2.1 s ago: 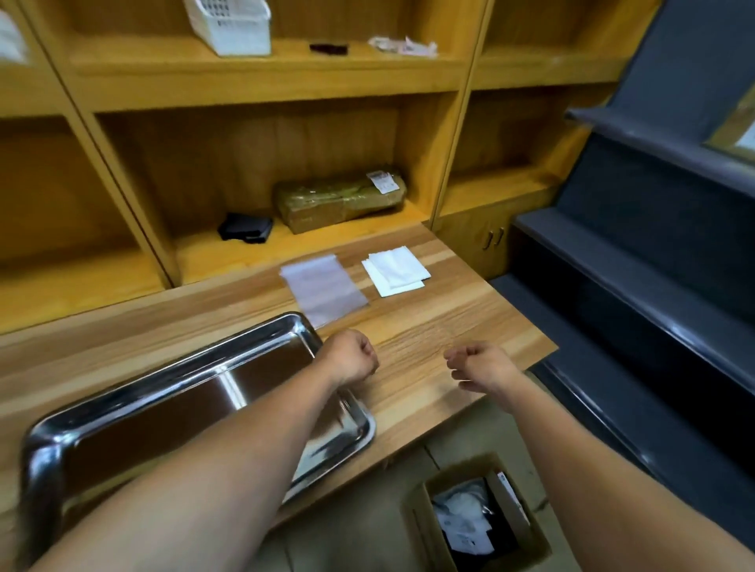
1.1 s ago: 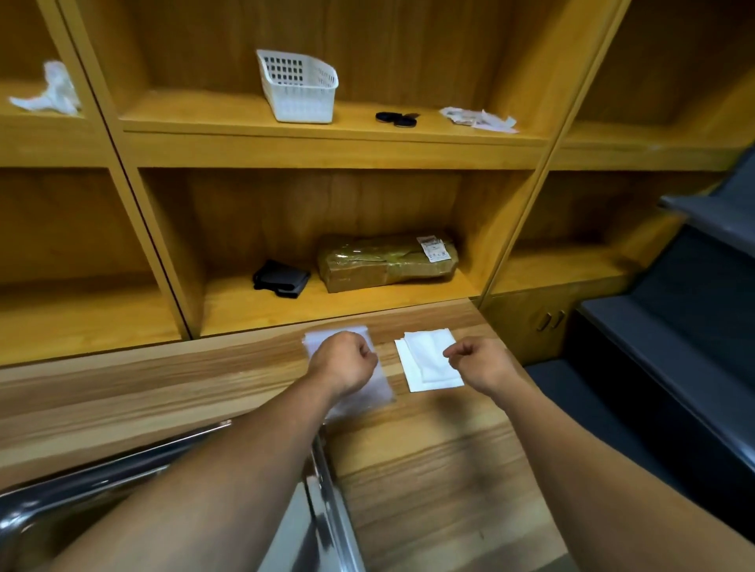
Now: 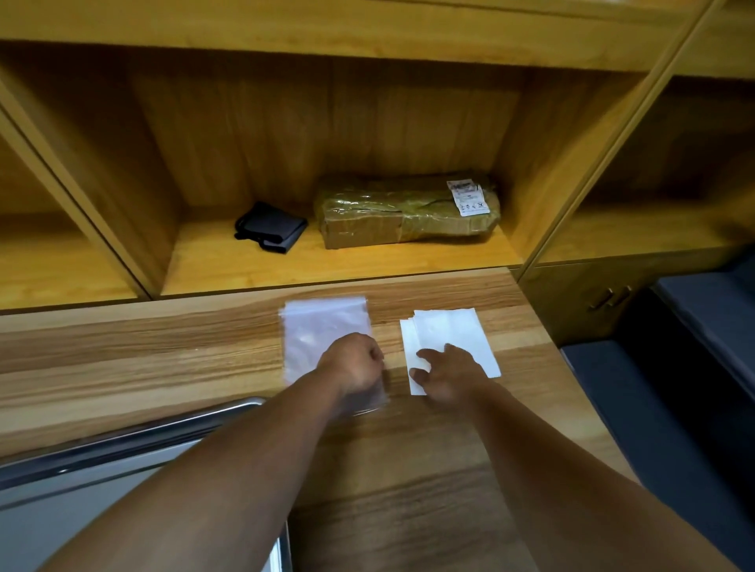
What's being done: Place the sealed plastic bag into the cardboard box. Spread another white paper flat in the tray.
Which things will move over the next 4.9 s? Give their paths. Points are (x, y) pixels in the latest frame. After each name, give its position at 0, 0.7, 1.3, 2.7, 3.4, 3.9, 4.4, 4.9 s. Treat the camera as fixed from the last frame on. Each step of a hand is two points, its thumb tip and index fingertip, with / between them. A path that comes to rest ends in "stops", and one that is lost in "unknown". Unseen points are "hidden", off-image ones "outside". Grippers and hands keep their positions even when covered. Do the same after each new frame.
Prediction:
white paper sheet: (453, 339) (446, 302) (407, 287) (75, 463) (4, 555) outside outside outside
left hand: (378, 359)/(382, 369) (387, 351)/(393, 362) (382, 273)/(384, 284) outside outside outside outside outside
right hand: (413, 368)/(422, 355) (476, 314)/(462, 302) (442, 265)/(444, 241) (96, 393)/(95, 388) outside/(6, 532) outside outside outside

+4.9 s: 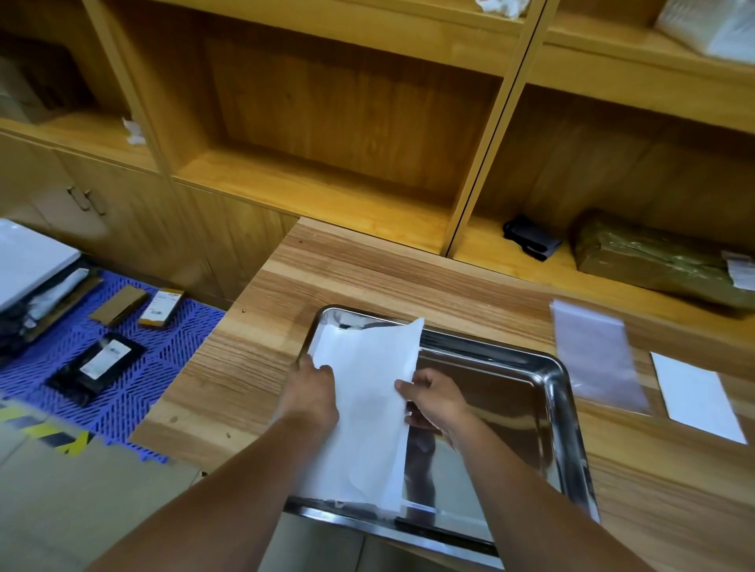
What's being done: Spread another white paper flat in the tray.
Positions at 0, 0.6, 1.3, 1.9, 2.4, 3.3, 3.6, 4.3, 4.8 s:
white paper sheet: (366, 413) (360, 412) (357, 412) (365, 413) (400, 421) (396, 422) (394, 423) (394, 427) (417, 427)
left hand: (319, 396)/(324, 381) (349, 416)/(358, 402) (360, 421)/(361, 404) (362, 441)/(366, 409) (354, 442)/(364, 403) (344, 467)/(362, 396) (343, 468)/(360, 392) stops
right hand: (396, 384)/(405, 383) (405, 410)/(410, 408) (385, 416)/(392, 422) (413, 403)/(420, 398) (492, 416)/(492, 431) (462, 413)/(458, 387) (403, 419)/(425, 401) (450, 416)/(440, 397) (523, 423)/(530, 441)

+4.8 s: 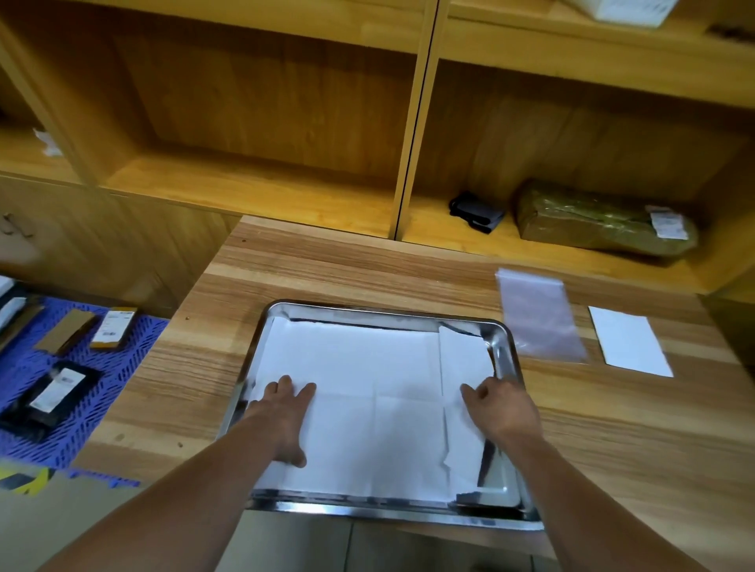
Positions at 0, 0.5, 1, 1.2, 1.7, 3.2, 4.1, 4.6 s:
white paper sheet: (372, 407) (381, 409) (381, 407) (382, 408) (385, 405) (393, 402) stops
stainless steel tray: (380, 405) (380, 405) (380, 405) (380, 405) (389, 404) (396, 397) stops
left hand: (304, 460)/(314, 379) (311, 455)/(311, 377) (312, 460)/(312, 376) (312, 460)/(309, 373) (313, 444)/(301, 366) (332, 447)/(334, 425) (330, 438)/(319, 369) (330, 427)/(325, 383)
right hand: (470, 388)/(478, 403) (509, 417)/(503, 398) (480, 435)/(472, 403) (492, 426)/(482, 407) (500, 427)/(490, 410) (483, 467)/(467, 434) (466, 422)/(478, 384) (490, 427)/(492, 409)

